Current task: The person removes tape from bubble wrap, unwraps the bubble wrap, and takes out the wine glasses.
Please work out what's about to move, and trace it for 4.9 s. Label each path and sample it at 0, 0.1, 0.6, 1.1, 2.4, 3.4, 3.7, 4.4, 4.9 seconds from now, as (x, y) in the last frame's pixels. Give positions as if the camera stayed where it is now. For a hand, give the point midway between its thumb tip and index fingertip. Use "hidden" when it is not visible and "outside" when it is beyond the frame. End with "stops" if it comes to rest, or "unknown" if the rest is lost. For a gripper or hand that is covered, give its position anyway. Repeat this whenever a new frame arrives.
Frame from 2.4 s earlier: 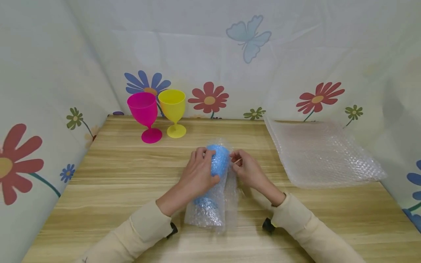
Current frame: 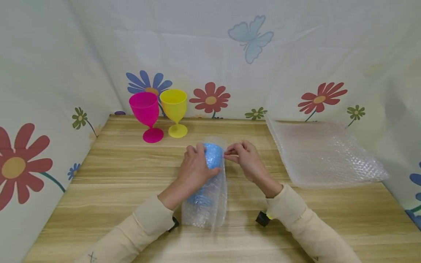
blue plastic wine glass: (207, 172) (207, 172) (205, 170) (204, 171) (195, 168) (193, 168) (192, 168) (186, 167) (180, 167)
piece of clear tape: (224, 155) (225, 155) (234, 165) hidden hidden hidden hidden hidden hidden
left hand: (208, 161) (207, 160) (204, 160) (204, 157) (194, 160) (190, 161) (187, 160) (179, 161) (171, 162)
right hand: (228, 146) (229, 146) (234, 158) (224, 178) (224, 176) (226, 176) stops

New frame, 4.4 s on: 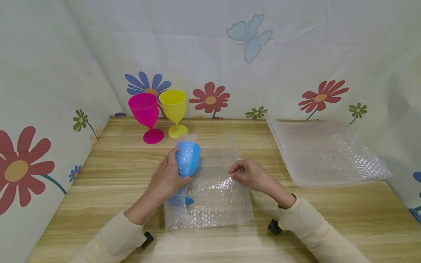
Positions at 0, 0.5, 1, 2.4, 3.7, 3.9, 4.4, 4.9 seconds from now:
blue plastic wine glass: (186, 168) (180, 167) (175, 166) (157, 166) (148, 166) (148, 166) (146, 165) (143, 165)
single bubble wrap sheet: (208, 186) (206, 186) (201, 187) (193, 186) stops
left hand: (180, 162) (171, 163) (165, 164) (147, 167) (140, 163) (140, 163) (142, 163) (139, 158)

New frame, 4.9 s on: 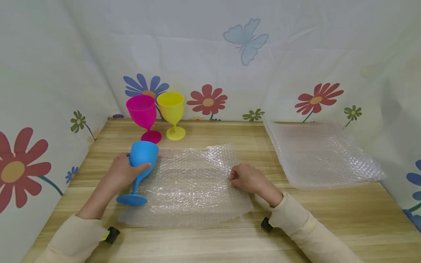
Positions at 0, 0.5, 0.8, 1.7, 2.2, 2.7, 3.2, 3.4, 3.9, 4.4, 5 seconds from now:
blue plastic wine glass: (141, 167) (139, 166) (138, 167) (131, 173) (116, 172) (97, 155) (96, 138) (97, 132) (99, 121) (101, 119) (106, 120)
left hand: (137, 159) (134, 158) (133, 157) (124, 161) (108, 160) (94, 149) (93, 134) (94, 129) (97, 118) (98, 117) (102, 117)

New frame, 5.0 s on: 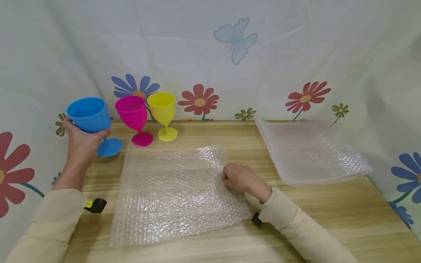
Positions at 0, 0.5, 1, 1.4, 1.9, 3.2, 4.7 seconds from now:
blue plastic wine glass: (94, 123) (97, 125) (100, 128) stops
single bubble wrap sheet: (177, 193) (177, 193) (176, 193) (177, 193) (178, 193) (219, 179) (309, 143)
left hand: (90, 119) (93, 121) (96, 125) unknown
right hand: (221, 181) (220, 181) (220, 181) (220, 181) (219, 181) (258, 151) (345, 129)

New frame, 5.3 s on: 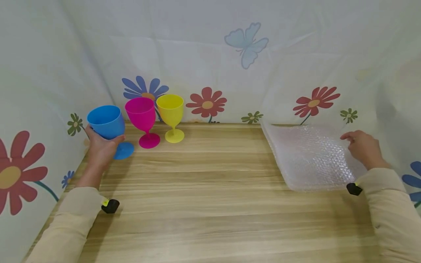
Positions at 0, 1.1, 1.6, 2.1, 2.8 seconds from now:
right hand: (340, 142) (329, 152) stops

